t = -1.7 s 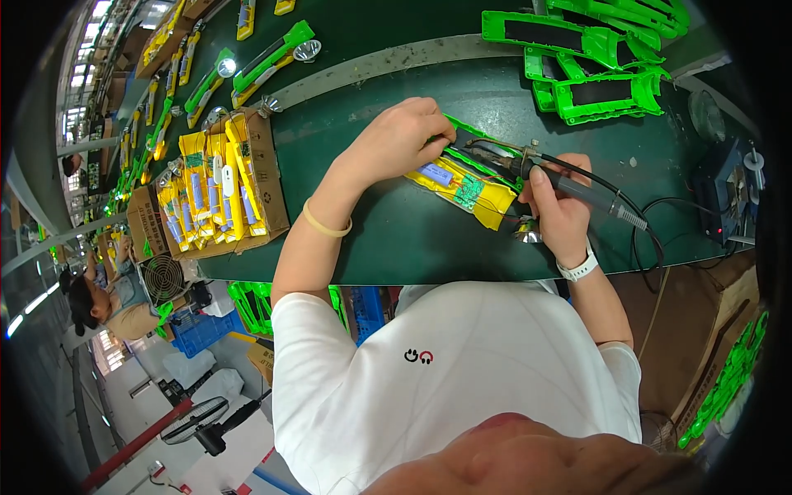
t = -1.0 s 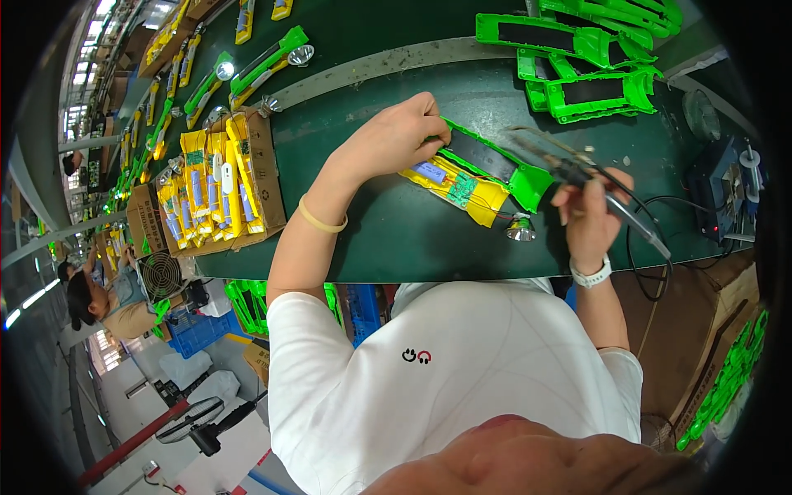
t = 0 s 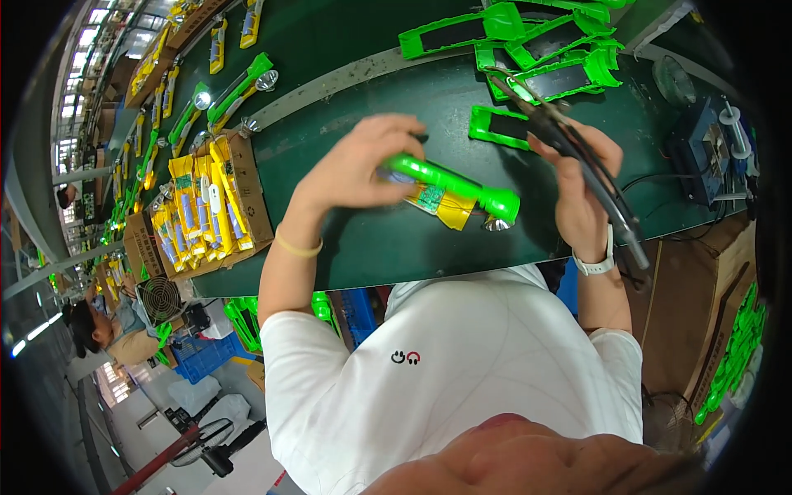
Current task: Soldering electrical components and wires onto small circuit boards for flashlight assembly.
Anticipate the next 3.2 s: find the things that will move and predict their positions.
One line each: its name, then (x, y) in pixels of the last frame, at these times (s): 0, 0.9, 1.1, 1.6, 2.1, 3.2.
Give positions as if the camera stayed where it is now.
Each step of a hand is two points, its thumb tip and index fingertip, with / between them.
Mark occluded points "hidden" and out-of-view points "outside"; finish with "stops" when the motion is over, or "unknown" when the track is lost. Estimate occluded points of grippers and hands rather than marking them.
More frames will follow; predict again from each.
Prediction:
soldering iron: (582, 158) (625, 178) (634, 184) (653, 190) (655, 187) (575, 196)
yellow flashlight body with circuit board: (431, 198) (307, 24) stops
green flashlight shell: (455, 184) outside stops
green flashlight shell: (510, 129) (467, 123) stops
yellow flashlight body with circuit board: hidden outside outside (489, 163) (460, 171) (460, 171)
left hand: (408, 179)/(417, 154) outside outside (447, 157)/(453, 111) (399, 186)/(348, 122) (456, 176)/(458, 169)
right hand: (566, 165)/(581, 129) (647, 211)/(625, 176) (654, 221)/(637, 185) (671, 234)/(663, 192) (677, 225)/(661, 180) (553, 191)/(572, 181)

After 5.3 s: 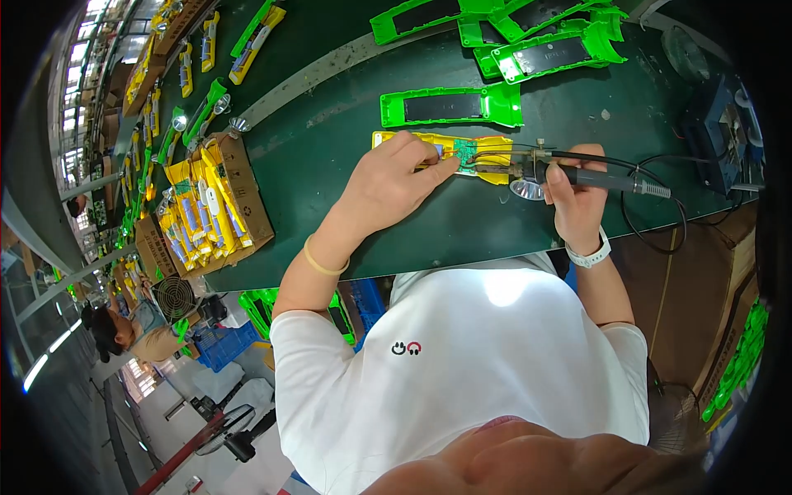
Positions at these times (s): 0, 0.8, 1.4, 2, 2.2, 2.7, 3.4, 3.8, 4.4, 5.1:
soldering iron: (577, 177) (642, 166) (627, 163) (580, 156) (579, 159) (575, 162) (578, 137) (583, 139) (566, 152) (519, 148)
green flashlight shell: (449, 106) (449, 106) (458, 122) (455, 126) (455, 126) (455, 126) (468, 134) (469, 135) (456, 133) (450, 135)
yellow flashlight body with circuit board: (450, 155) (450, 155) (442, 163) (439, 164) (439, 164) (439, 164) (439, 164) (446, 177) (429, 175) (429, 175)
left hand: (432, 173)/(455, 165) (485, 140)/(480, 124) (461, 135)/(463, 126) (459, 141)/(461, 137) (460, 138)/(460, 133) (462, 136)/(460, 131) (464, 143)/(462, 139) (466, 148)/(465, 142) (411, 142)/(413, 134) (408, 133)/(407, 132)
right hand: (547, 173)/(564, 158) (652, 165)/(653, 155) (631, 155)/(631, 149) (555, 154)/(572, 137) (557, 158)/(574, 143) (549, 162)/(566, 146) (562, 132)/(568, 110) (561, 135)/(570, 114) (552, 145)/(569, 136) (486, 146)/(507, 140)

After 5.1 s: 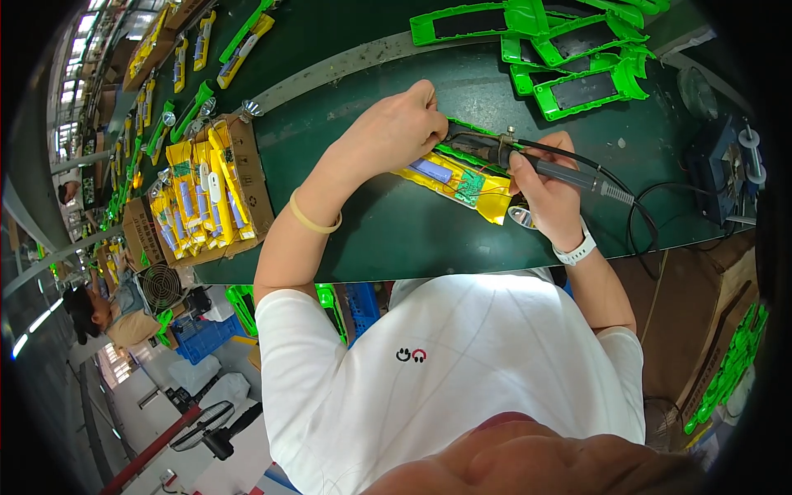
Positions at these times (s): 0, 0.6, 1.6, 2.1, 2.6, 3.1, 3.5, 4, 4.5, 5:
soldering iron: (542, 167) (606, 145) (614, 202) (564, 174) (592, 177) (632, 193) (593, 227) (585, 213) (571, 216) (579, 216)
green flashlight shell: (476, 146) (494, 156) (343, 38) (301, 1) stops
yellow flashlight body with circuit board: (454, 182) (454, 182) (352, 57) (303, 21) stops
green flashlight shell: (589, 89) (598, 94) (531, 148) (469, 119) (501, 140) (479, 144) stops
yellow flashlight body with circuit board: hidden hidden outside outside (392, 113) (452, 190) (465, 184) stops
left hand: (433, 139)/(432, 138) (425, 139)/(425, 139) (335, 88)/(317, 67) outside (365, 142)/(365, 94) (420, 192)/(358, 92) (461, 194)/(464, 183) (460, 195)/(468, 189) (458, 191)/(462, 184) (458, 188)/(460, 181)
right hand: (511, 162)/(531, 157) (588, 143)/(590, 108) (618, 219)/(612, 189) (571, 196)/(569, 165) (583, 172)/(573, 148) (654, 216)/(634, 182) (575, 219)/(591, 207) (571, 206)/(583, 199) (550, 210)/(568, 201) (566, 211)/(578, 202)

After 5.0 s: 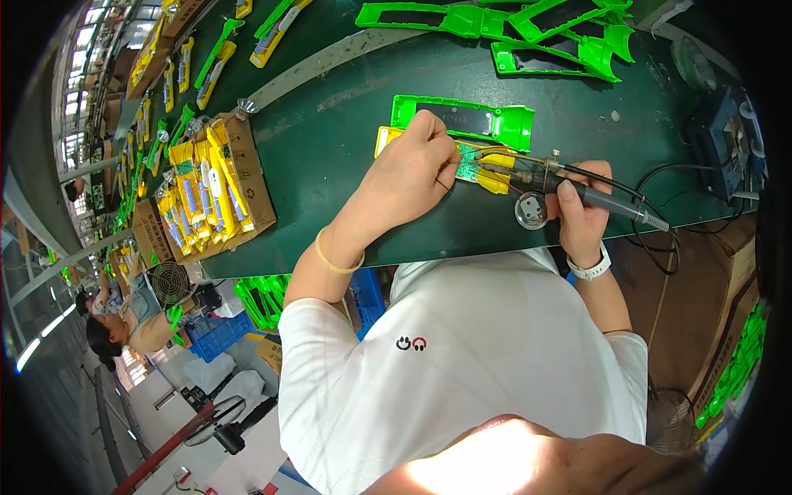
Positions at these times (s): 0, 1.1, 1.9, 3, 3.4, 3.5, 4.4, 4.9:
soldering iron: (575, 191) (573, 195) (623, 180) (625, 175) (624, 174) (624, 175) (582, 189) (576, 195)
green flashlight shell: (273, 16) (273, 16) (249, 29) stops
yellow flashlight body with circuit board: (280, 30) (280, 30) (243, 60) stops
yellow flashlight body with circuit board: hidden hidden hidden outside (273, 64) (278, 92) (276, 114) (276, 114)
left hand: (449, 167)/(450, 161) (440, 182)/(457, 173) (322, 19)/outside outside (272, 110)/(271, 98) (278, 138)/(279, 122) (436, 192)/(455, 184) (436, 193)/(456, 182)
right hand: (561, 186)/(574, 176) (549, 188)/(566, 180) (626, 173)/(626, 168) (636, 173)/(629, 166) (638, 171)/(629, 160) (635, 168)/(628, 156) (562, 184)/(575, 173) (550, 193)/(566, 179)

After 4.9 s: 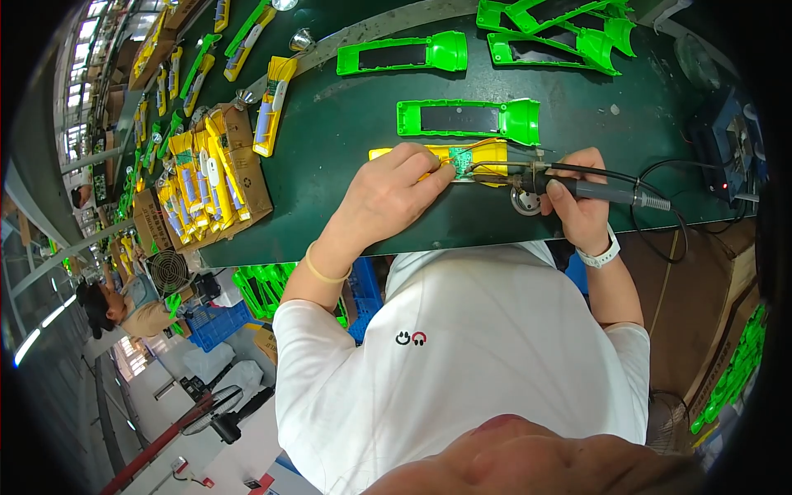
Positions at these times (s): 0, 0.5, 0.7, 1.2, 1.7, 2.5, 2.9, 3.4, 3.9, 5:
soldering iron: (572, 188) (616, 167) (632, 167) (615, 123) (605, 158) (618, 168) (577, 134) (579, 143) (529, 138) (584, 95)
green flashlight shell: (468, 120) (468, 120) (468, 120) (468, 120) (460, 127) (471, 130) (468, 131) (455, 130) (447, 129) (464, 135)
yellow flashlight body with circuit board: (448, 162) (448, 162) (448, 162) (443, 164) (436, 162) (428, 167) stops
green flashlight shell: (402, 54) (402, 54) (402, 54) (402, 54) (402, 54) (402, 54) (402, 54) (402, 54) (402, 54) (466, 73)
left hand: (430, 184)/(449, 173) (433, 183)/(449, 172) (458, 172)/(458, 157) (485, 149)/(483, 137) (470, 146)/(472, 140) (467, 146)/(470, 141) (470, 146)/(472, 143) (415, 149)/(412, 135) (409, 131)/(410, 129) (408, 132)/(406, 130)
right hand: (546, 186)/(562, 172) (618, 164)/(614, 151) (641, 164)/(633, 151) (611, 114)/(612, 104) (593, 148)/(602, 143) (600, 158)/(612, 145) (565, 130)/(572, 111) (556, 142)/(575, 126) (499, 139)/(517, 122) (583, 98)/(575, 74)

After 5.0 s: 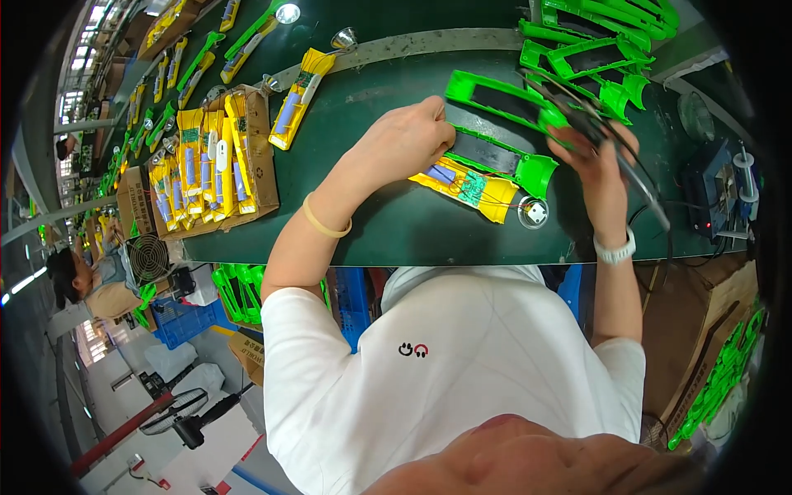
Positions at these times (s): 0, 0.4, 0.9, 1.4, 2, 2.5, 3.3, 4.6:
soldering iron: (606, 140) (620, 195) (619, 194) (608, 192) (612, 204) (612, 201) (583, 148) (603, 215)
green flashlight shell: (495, 158) (500, 158) (490, 169) outside outside outside stops
yellow flashlight body with circuit board: (464, 186) (464, 186) (460, 191) (398, 1) outside stops
green flashlight shell: (507, 103) (537, 137) (537, 136) (523, 138) (523, 152) (522, 154) (486, 136) (493, 135)
yellow flashlight body with circuit board: hidden hidden hidden hidden outside outside (479, 184) (479, 184)
left hand: (440, 147)/(438, 145) (442, 144)/(441, 142) (441, 166)/(452, 142) (375, 19)/outside outside outside (438, 209)/(442, 173) (492, 192)/(500, 185)
right hand: (606, 142)/(601, 120) (623, 196)/(621, 173) (626, 196)/(619, 175) (614, 201)/(607, 180) (614, 210)/(605, 192) (618, 208)/(607, 194) (592, 146)/(574, 135) (590, 204)/(600, 201)

